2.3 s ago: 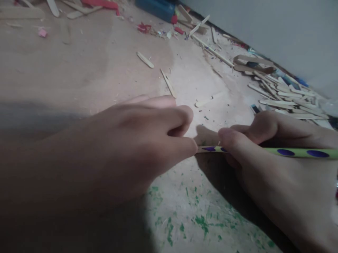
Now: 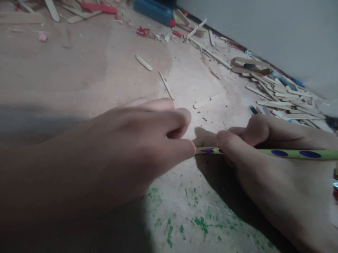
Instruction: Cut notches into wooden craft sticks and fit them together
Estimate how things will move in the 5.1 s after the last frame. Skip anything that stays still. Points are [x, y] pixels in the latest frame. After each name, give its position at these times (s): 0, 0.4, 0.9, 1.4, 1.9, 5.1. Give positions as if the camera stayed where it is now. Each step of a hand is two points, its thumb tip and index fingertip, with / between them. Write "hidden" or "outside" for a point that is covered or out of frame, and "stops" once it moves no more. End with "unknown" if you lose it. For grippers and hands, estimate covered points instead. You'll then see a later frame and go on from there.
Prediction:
green pencil with purple spots: [267, 153] [267, 152] [267, 152] [268, 152] [270, 151] [230, 109]
left hand: [169, 145]/[174, 156] [168, 145]/[173, 161] [173, 148]/[187, 154] [173, 143]/[176, 154] [166, 145]/[174, 157] unknown
right hand: [218, 136]/[250, 164] [214, 134]/[243, 163] [220, 133]/[247, 161] [221, 133]/[248, 161] [223, 135]/[250, 162] [281, 124]/[284, 115]

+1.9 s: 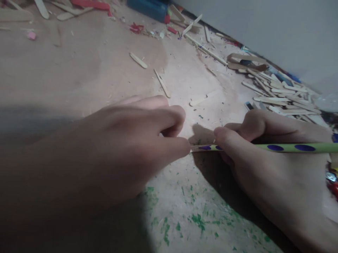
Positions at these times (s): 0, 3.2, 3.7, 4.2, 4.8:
green pencil with purple spots: [264, 148] [225, 106] stops
right hand: [218, 133]/[245, 158] [276, 120]/[280, 111] [268, 124]/[272, 115] [248, 124]/[253, 114] unknown

